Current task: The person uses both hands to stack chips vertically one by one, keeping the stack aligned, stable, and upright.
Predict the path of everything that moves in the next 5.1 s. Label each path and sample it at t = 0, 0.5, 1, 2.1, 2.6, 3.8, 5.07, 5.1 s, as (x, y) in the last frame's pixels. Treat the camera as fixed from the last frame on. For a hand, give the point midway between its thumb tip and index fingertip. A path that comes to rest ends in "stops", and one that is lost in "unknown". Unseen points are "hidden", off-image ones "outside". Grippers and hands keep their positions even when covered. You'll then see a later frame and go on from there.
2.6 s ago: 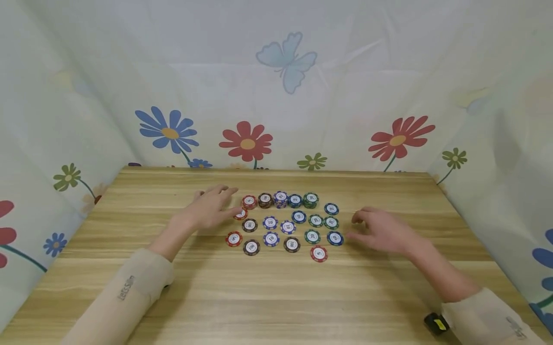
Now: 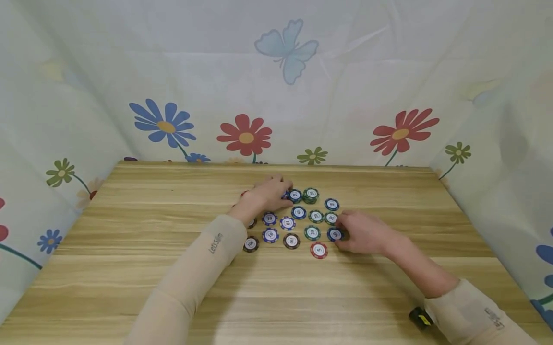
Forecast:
blue poker chip: (335, 234) (336, 228) (327, 212) (298, 194) stops
right hand: (339, 236) (341, 231) (332, 213) (304, 197) (302, 195) (304, 195) (323, 195) (324, 195)

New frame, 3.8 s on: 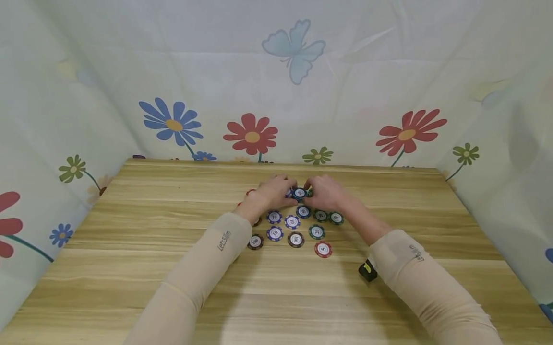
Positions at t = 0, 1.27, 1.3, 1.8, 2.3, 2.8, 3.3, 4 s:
blue poker chip: (336, 204) (336, 204) (336, 204) (336, 204) (336, 203) (337, 203) (330, 193) (309, 190)
right hand: (308, 194) (328, 194) (329, 195) (341, 202) (340, 203) (341, 203) (334, 195) (315, 192)

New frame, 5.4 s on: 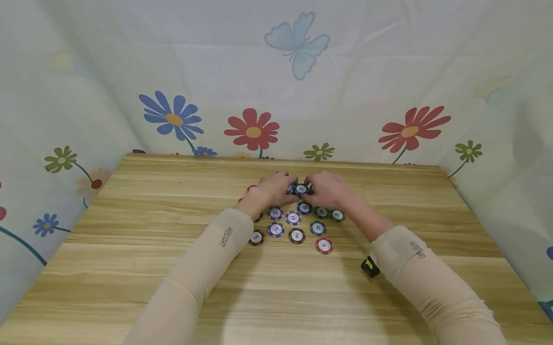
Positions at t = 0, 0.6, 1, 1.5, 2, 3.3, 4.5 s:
green poker chip: (337, 215) (337, 215) (337, 214) (337, 212) (336, 213) (336, 215) (320, 188)
left hand: (302, 190) (303, 190) (302, 190) (305, 190) (309, 191) (317, 190) (317, 190)
right hand: (307, 191) (322, 195) (335, 215) (340, 216) (340, 212) (342, 216) (326, 192)

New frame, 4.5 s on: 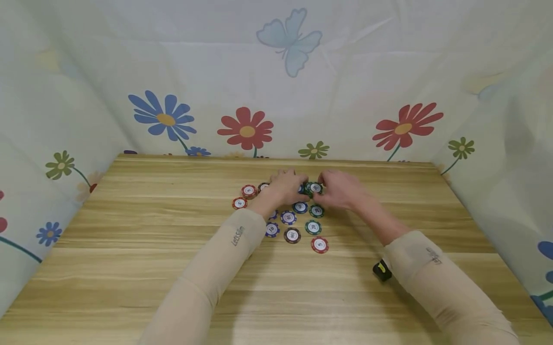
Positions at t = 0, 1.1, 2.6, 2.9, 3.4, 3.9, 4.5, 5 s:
green poker chip: (316, 210) (316, 210) (323, 204) (323, 204) (325, 201) (321, 187) (314, 184) (313, 184)
right hand: (321, 190) (318, 189) (328, 204) (328, 205) (330, 203) (326, 190) (319, 187) (320, 188)

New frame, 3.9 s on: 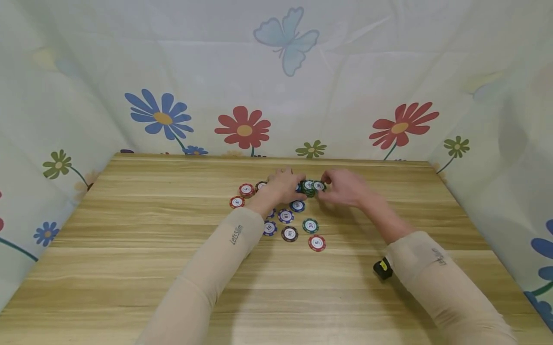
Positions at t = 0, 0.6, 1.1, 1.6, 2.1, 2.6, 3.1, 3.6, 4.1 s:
green poker chip: (310, 225) (310, 225) (310, 225) (310, 225) (310, 225) (311, 223) (317, 208) (318, 205) (320, 202)
right hand: (323, 189) (316, 186) (318, 187) (317, 187) (320, 190) (323, 213) (327, 205) stops

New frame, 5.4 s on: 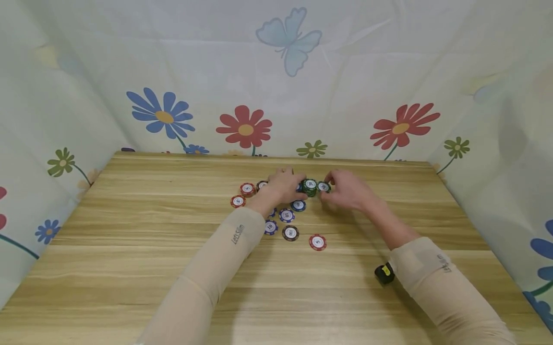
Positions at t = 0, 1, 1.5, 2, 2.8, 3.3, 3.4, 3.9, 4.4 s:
green poker chip: (323, 187) (311, 183) stops
left hand: (310, 186) (310, 187) (310, 187) (310, 186) (298, 188) stops
right hand: (326, 189) (315, 185) (316, 186) (320, 185) (312, 206) stops

